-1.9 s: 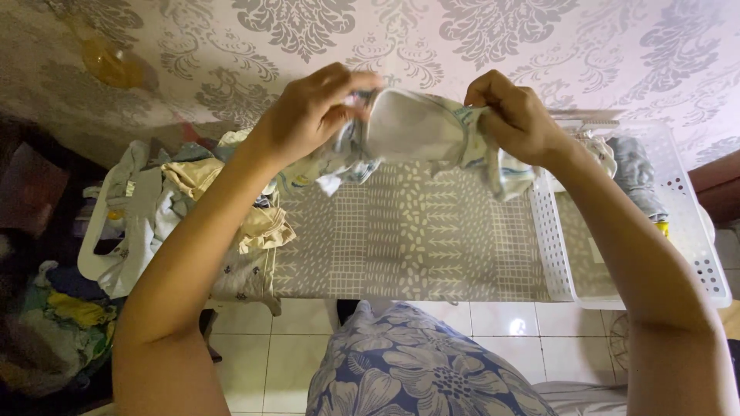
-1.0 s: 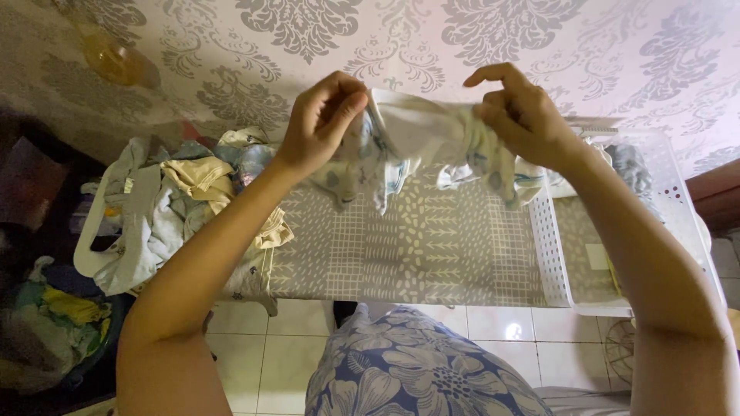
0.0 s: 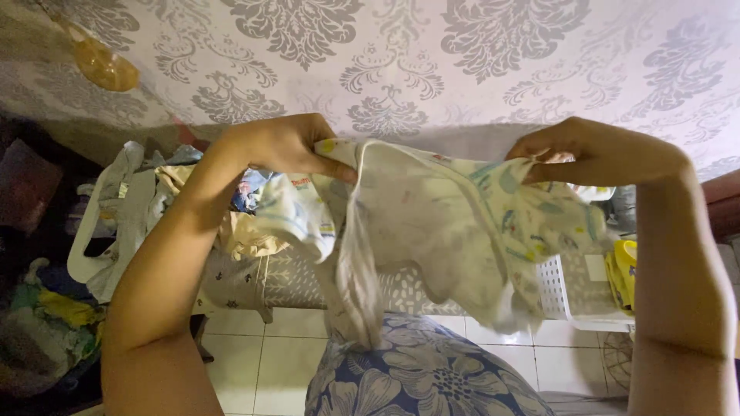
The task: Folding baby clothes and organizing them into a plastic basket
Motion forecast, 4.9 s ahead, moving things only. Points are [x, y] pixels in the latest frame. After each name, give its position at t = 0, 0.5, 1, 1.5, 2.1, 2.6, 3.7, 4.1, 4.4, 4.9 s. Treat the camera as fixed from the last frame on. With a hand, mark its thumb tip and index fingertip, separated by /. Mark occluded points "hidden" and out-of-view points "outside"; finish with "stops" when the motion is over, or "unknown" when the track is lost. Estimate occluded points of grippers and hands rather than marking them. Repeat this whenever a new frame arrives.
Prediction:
white patterned baby shirt: [428, 225] [404, 207] [395, 204] [395, 200] [392, 198] [398, 203] [400, 248] [402, 248] [392, 238] [393, 229]
left hand: [352, 178]/[335, 183] [404, 182]/[396, 188] [434, 204]/[426, 207] [369, 211]/[356, 199] [359, 204]/[350, 201] [337, 235]/[345, 206] [364, 251]/[371, 239] [377, 213]/[374, 204] [368, 188]/[368, 178] [376, 284]/[392, 266]
right hand: [525, 174]/[499, 169] [442, 186]/[446, 164] [443, 249]/[449, 234] [409, 259]/[413, 229] [423, 232]/[425, 232] [443, 260]/[444, 227] [450, 260]/[438, 247] [417, 231]/[414, 225] [408, 191]/[405, 178] [402, 295]/[402, 268]

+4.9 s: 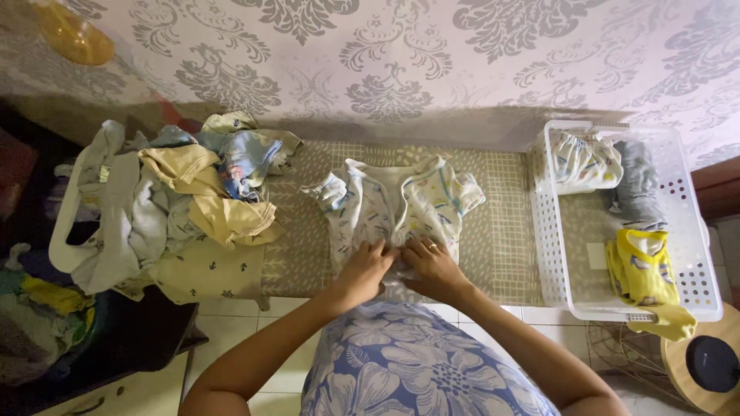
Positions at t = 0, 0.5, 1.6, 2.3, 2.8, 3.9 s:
left hand: [375, 273]/[392, 255] [403, 286]/[400, 269] [309, 191]/[298, 178] [306, 180]/[297, 182] [302, 180]/[293, 164] [339, 283]/[356, 265]
right hand: [401, 284]/[402, 257] [430, 244]/[429, 234] [471, 180]/[484, 170] [479, 183]/[471, 166] [485, 178]/[487, 161] [462, 278]/[421, 260]

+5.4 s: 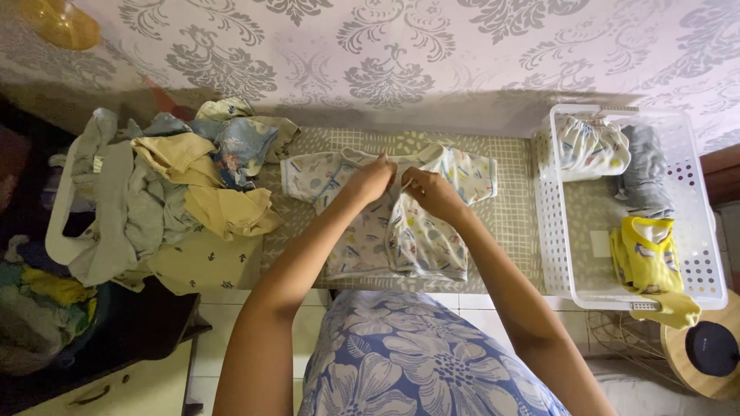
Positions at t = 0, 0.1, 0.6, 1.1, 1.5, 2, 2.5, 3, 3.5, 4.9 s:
left hand: [384, 178]/[390, 184] [385, 182]/[391, 182] [402, 244]/[388, 224] [393, 254]/[399, 234] [402, 240]/[411, 219] [378, 224]/[378, 215] [391, 200]/[389, 190] [448, 214]/[438, 184] [417, 238]/[399, 201] [366, 209]/[341, 181]
right hand: [405, 190]/[402, 182] [402, 193]/[400, 180] [437, 278]/[421, 243] [459, 282]/[444, 260] [425, 247]/[434, 207] [395, 280]/[385, 240] [416, 251]/[415, 225] [412, 253]/[421, 229] [415, 219]/[425, 188] [351, 294]/[344, 285]

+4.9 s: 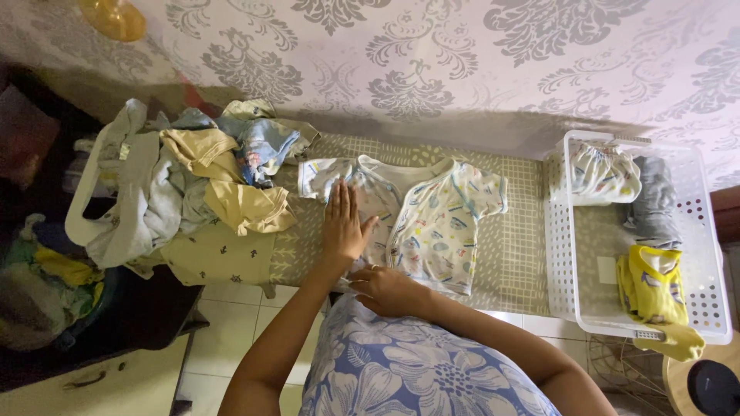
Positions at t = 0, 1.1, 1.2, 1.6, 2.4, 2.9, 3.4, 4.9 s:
left hand: [376, 216]/[355, 187] [386, 253]/[356, 214] [379, 253]/[349, 215] [339, 215]/[319, 211] [336, 203]/[298, 185] [313, 178]/[302, 164] [355, 181]/[327, 152] [477, 290]/[466, 240]
right hand: [356, 298]/[349, 288] [415, 253]/[421, 221] [419, 254]/[427, 223] [376, 248]/[368, 230] [348, 246]/[345, 219] [335, 262]/[326, 229] [373, 224]/[374, 221] [489, 194]/[507, 185]

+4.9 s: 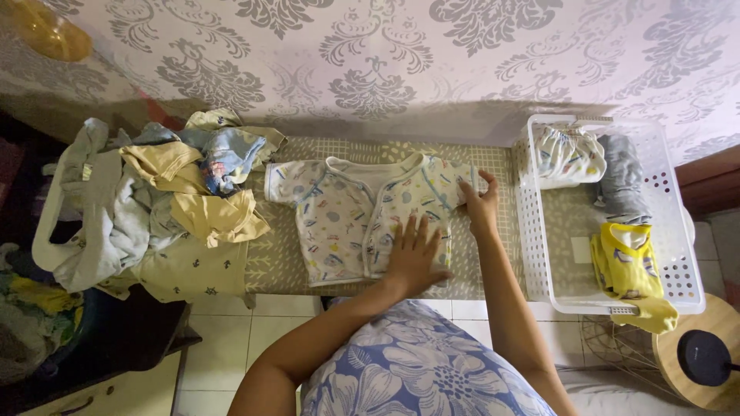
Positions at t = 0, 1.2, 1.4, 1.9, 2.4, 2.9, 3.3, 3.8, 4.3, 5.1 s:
white patterned baby shirt: [375, 217] [355, 219] [353, 219] [356, 216] [365, 217] [381, 218] [380, 218] [380, 220] [379, 216] [376, 182]
left hand: [456, 278]/[442, 230] [397, 276]/[393, 253] [395, 276]/[389, 253] [312, 198]/[294, 186] [317, 169]/[306, 171] [412, 173]/[401, 151] [397, 176]/[390, 156] [359, 206]/[379, 186] [354, 263]/[378, 231] [371, 168]/[349, 167]
right hand: [462, 182]/[479, 172] [345, 199]/[345, 170] [361, 190]/[363, 161] [325, 253]/[321, 221] [335, 267]/[321, 257] [384, 269]/[380, 241] [387, 249]/[387, 222] [417, 253]/[391, 228] [395, 258]/[379, 245] [398, 173]/[411, 167]

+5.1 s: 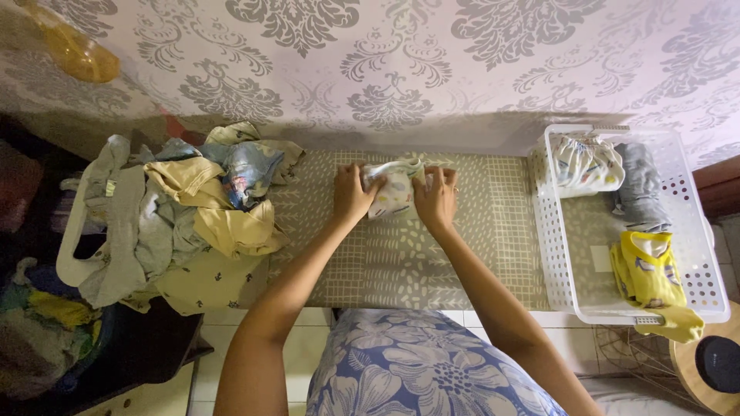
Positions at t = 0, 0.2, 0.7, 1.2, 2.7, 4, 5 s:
white patterned baby shirt: [392, 190] [395, 190] [426, 219] [425, 217] [425, 217] [607, 233] [592, 286]
left hand: [387, 177]/[364, 175] [396, 179]/[379, 179] [408, 212]/[405, 185] [426, 221]/[410, 189] [466, 252]/[452, 242] [574, 274]/[559, 222] [520, 247]/[485, 201]
right hand: [414, 181]/[426, 174] [413, 181]/[426, 179] [446, 216]/[456, 192] [431, 225]/[437, 195] [610, 143]/[654, 111] [581, 232]/[582, 196] [573, 226]/[571, 204]

